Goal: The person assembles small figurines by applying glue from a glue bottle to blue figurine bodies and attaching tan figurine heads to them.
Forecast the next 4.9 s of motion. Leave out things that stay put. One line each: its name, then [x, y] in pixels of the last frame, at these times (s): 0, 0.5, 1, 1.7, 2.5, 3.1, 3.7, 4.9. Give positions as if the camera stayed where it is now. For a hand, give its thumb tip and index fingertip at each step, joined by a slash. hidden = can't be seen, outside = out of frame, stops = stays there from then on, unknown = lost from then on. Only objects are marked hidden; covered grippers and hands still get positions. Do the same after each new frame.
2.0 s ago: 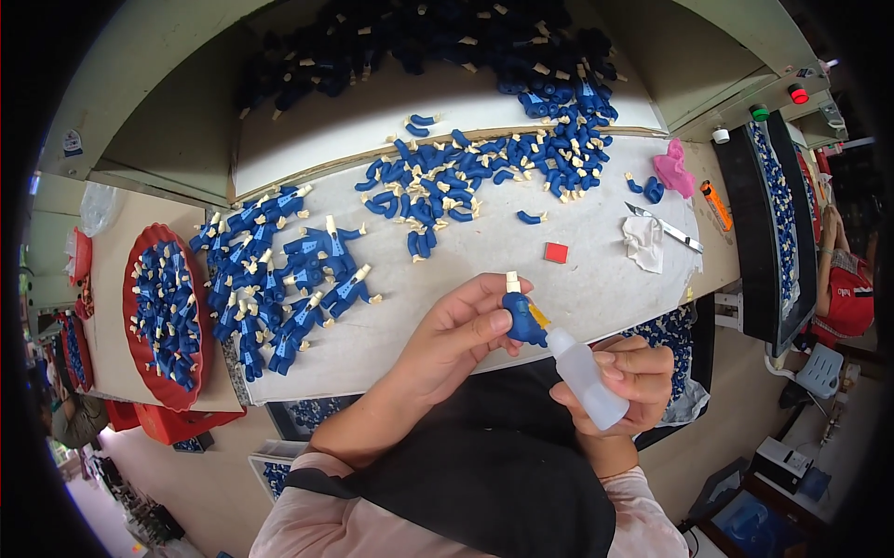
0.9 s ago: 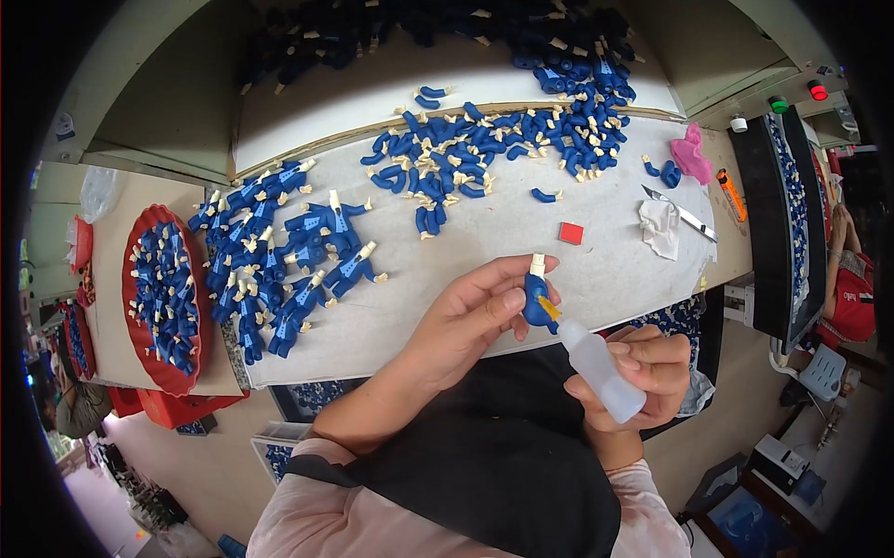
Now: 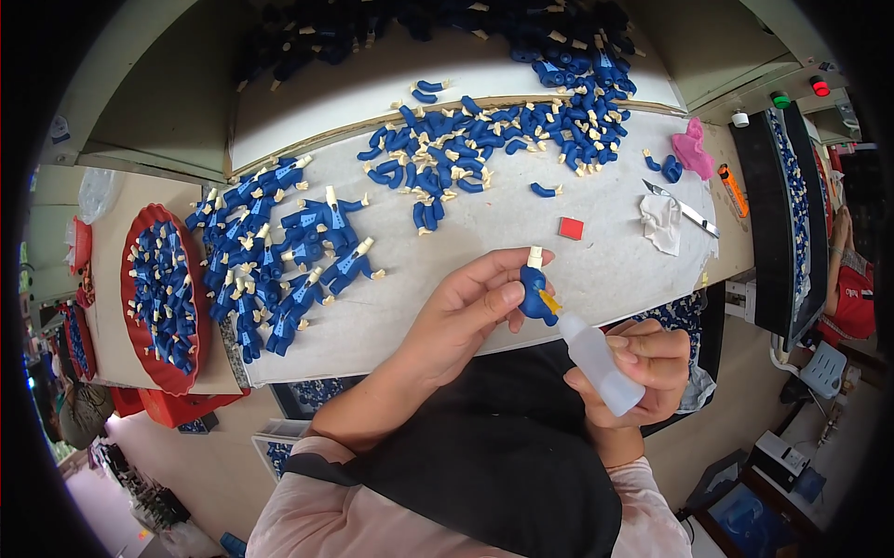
translucent glue bottle with yellow nozzle: [598, 364] [684, 289] [595, 174] [605, 330] [589, 360] [574, 378] [582, 385] [595, 351]
blue figurine body: [535, 293] [515, 272] [511, 278] [533, 285] [534, 296] [535, 296] [533, 303] [527, 295]
blue figurine arm with tan hand: hidden hidden hidden [547, 283] [543, 295] [535, 302] [522, 310] [511, 296]
left hand: [517, 284]/[541, 255] [492, 265]/[517, 237] [489, 271]/[515, 240] [517, 281]/[534, 248] [524, 299]/[535, 255] [529, 313]/[543, 264] [510, 295]/[541, 259] [498, 281]/[534, 254]
right hand: [552, 379]/[617, 355] [646, 285]/[693, 265] [582, 174]/[595, 166] [554, 298]/[565, 283] [557, 314]/[556, 294] [553, 324]/[555, 310] [530, 350]/[564, 329] [546, 336]/[583, 312]

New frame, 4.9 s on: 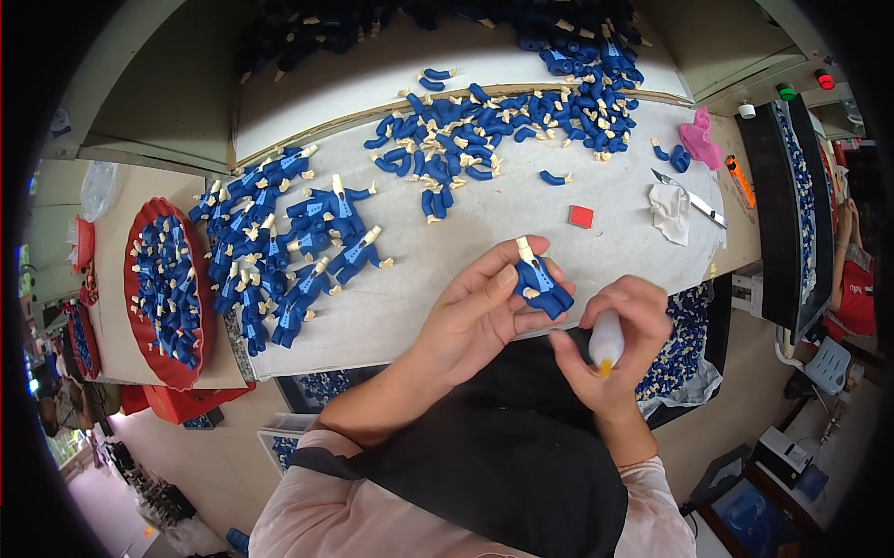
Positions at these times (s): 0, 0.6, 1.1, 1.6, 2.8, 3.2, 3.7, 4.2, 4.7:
translucent glue bottle with yellow nozzle: [606, 340] [666, 329] [620, 365] [614, 363] [607, 361] [611, 351] [625, 209] [615, 204] [655, 277]
blue figurine body: [538, 283] [538, 286] [541, 301] [542, 301] [536, 290] [538, 291] [507, 274] [520, 273] [557, 273]
blue figurine arm with tan hand: [553, 179] [553, 179] [553, 179] [553, 179] [553, 179] [553, 179] [553, 179] [575, 185] [591, 255]
left hand: [509, 269]/[545, 243] [523, 272]/[545, 240] [524, 284]/[554, 250] [526, 283]/[556, 251] [527, 282]/[540, 244] [529, 283]/[541, 247] [485, 262]/[507, 230] [499, 262]/[518, 229] [546, 266]/[557, 232]
right hand: [556, 326]/[595, 300] [637, 335]/[676, 309] [573, 385]/[637, 352] [567, 383]/[632, 349] [562, 375]/[622, 347] [566, 368]/[628, 337] [598, 216]/[621, 183] [580, 207]/[590, 197] [604, 267]/[610, 253]

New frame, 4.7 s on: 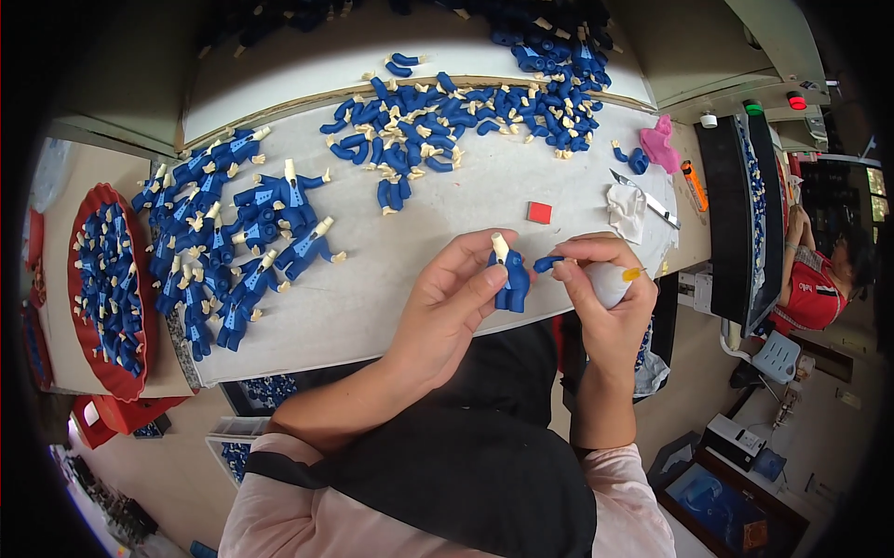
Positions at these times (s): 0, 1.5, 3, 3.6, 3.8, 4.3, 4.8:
translucent glue bottle with yellow nozzle: [609, 283] [579, 340] [552, 301] [557, 303] [630, 312] [604, 326] [561, 335]
blue figurine body: [510, 279] [508, 307] [496, 287] [484, 282] [488, 286] [496, 292] [501, 297]
blue figurine arm with tan hand: hidden hidden hidden hidden hidden [471, 278] [472, 297]
blue figurine arm with tan hand: [548, 262] [532, 302] [517, 281] [498, 265] [486, 254] [509, 285] [522, 301]
left hand: [500, 272]/[511, 238] [502, 305]/[509, 267] [491, 290]/[497, 251] [473, 273]/[483, 232] [460, 262]/[498, 239] [481, 292]/[489, 252] [488, 302]/[494, 279]
right hand: [558, 273]/[564, 260] [536, 312]/[544, 292] [518, 293]/[522, 275] [521, 298]/[535, 244] [568, 303]/[599, 243] [545, 322]/[565, 283] [516, 319]/[531, 292]

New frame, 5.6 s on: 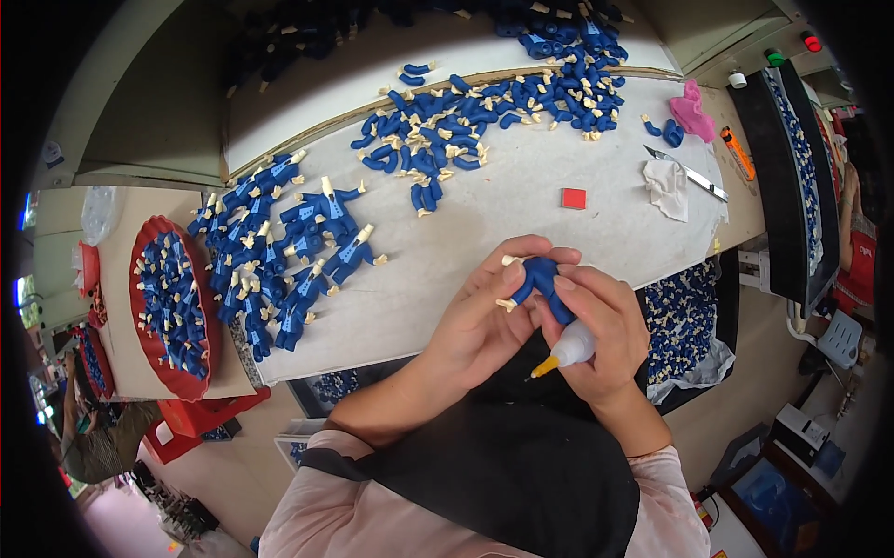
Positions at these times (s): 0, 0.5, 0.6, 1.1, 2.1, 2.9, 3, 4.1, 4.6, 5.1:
translucent glue bottle with yellow nozzle: [573, 346] [567, 358] [566, 359] [569, 356] [617, 320] [591, 288] [590, 289] [639, 265] [640, 287] [686, 312]
blue figurine body: [545, 285] [548, 291] [546, 293] [551, 296] [535, 284] [523, 267] [502, 265] [380, 246] stops
blue figurine body: hidden hidden hidden hidden hidden hidden hidden [374, 63] [523, 262] [543, 272]
blue figurine arm with tan hand: hidden hidden hidden hidden [513, 275] [498, 265] [485, 263] [366, 246] stops
blue figurine arm with tan hand: [522, 290] [518, 298] [517, 299] [525, 298] [558, 277] [548, 266] [534, 262] [393, 228] stops
left hand: [509, 260]/[550, 243] [517, 267]/[558, 257] [517, 268]/[556, 259] [526, 265]/[563, 260] [535, 287]/[534, 241] [524, 273]/[524, 234] [506, 272]/[510, 233] [356, 80]/[362, 46] [510, 230]/[544, 216] [519, 253]/[554, 233]
right hand: [544, 305]/[563, 283] [544, 316]/[558, 301] [543, 318]/[556, 304] [539, 312]/[562, 301] [560, 313]/[587, 273] [543, 282]/[554, 250] [543, 285]/[554, 248] [619, 278]/[630, 238] [630, 305]/[646, 247] [685, 324]/[707, 289]

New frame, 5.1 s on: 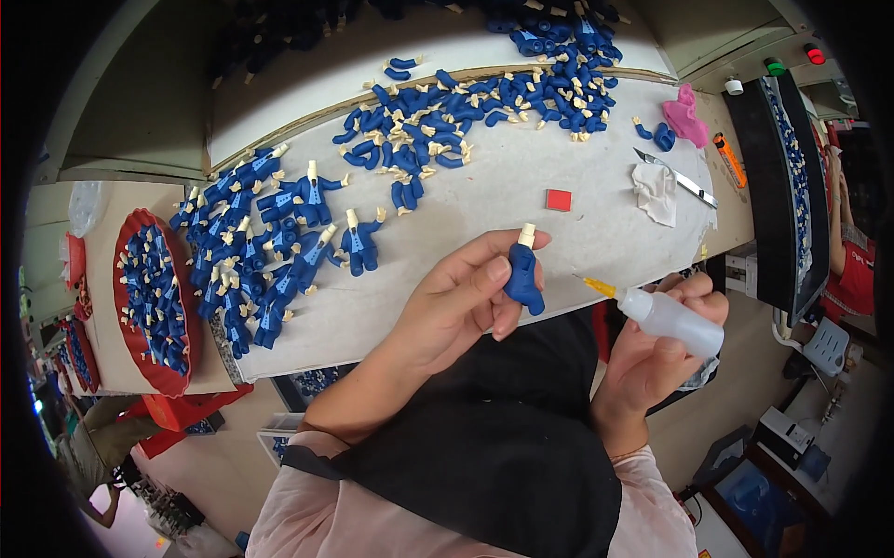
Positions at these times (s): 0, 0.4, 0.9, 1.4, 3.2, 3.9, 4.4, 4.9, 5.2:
translucent glue bottle with yellow nozzle: [669, 321] [614, 363] [603, 357] [601, 356] [600, 358] [643, 354] [671, 134] [691, 257] [637, 299]
blue figurine arm with tan hand: [643, 131] [643, 131] [643, 131] [643, 131] [643, 131] [643, 131] [640, 130] [628, 221] [565, 264]
left hand: [497, 256]/[535, 235] [510, 272]/[540, 247] stops
right hand: [668, 334]/[692, 297] [560, 387]/[638, 357] [550, 381]/[626, 352] [550, 376]/[622, 349] [550, 381]/[622, 349] [593, 382]/[666, 342] [651, 134]/[673, 124] [632, 237]/[647, 220] [571, 281]/[583, 266]

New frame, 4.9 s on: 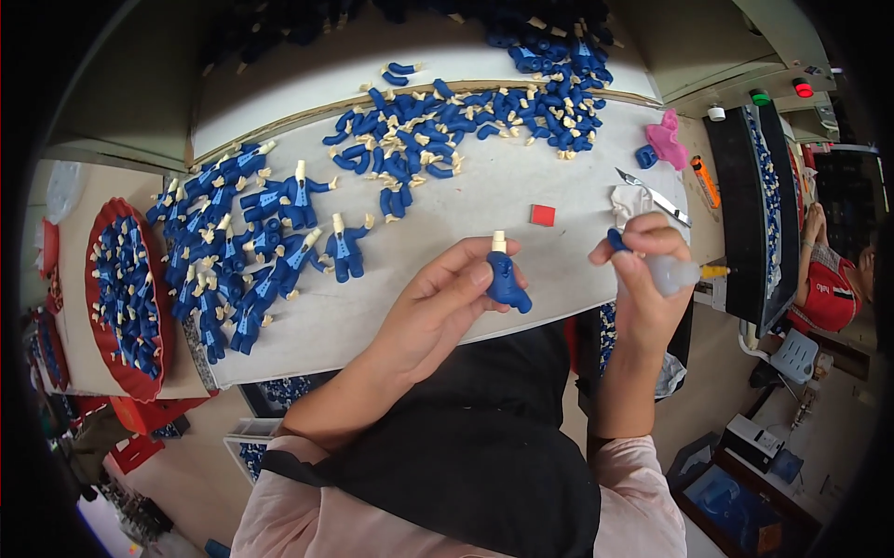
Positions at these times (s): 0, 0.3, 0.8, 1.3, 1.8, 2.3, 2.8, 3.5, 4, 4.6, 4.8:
translucent glue bottle with yellow nozzle: [670, 273] [619, 312] [594, 330] [571, 351] [542, 375] [542, 381] [543, 372] [549, 369] [560, 368] stops
blue figurine body: [504, 280] [502, 281] [512, 291] [507, 294] [498, 293] [508, 302] [505, 299] [511, 302] [516, 306] stops
blue figurine arm with tan hand: [616, 240] [553, 278] [525, 290] [515, 293] [502, 298] [511, 309] [496, 303] [503, 311] [507, 315] stops
left hand: [480, 266]/[511, 246] [483, 270]/[510, 250] [496, 283]/[517, 259] [496, 292]/[509, 265] [500, 309]/[509, 262] [497, 305]/[516, 267] [480, 283]/[518, 264] [492, 294]/[517, 264] [493, 298]/[520, 271] [497, 320]/[522, 280] [511, 323]/[525, 268]
right hand: [616, 254]/[630, 239] [555, 294]/[567, 280] [528, 303]/[545, 290] [527, 301]/[531, 287] [519, 316]/[527, 305] [511, 338]/[528, 326] [505, 328]/[522, 313] [508, 324]/[523, 313] [516, 324]/[538, 316] stops

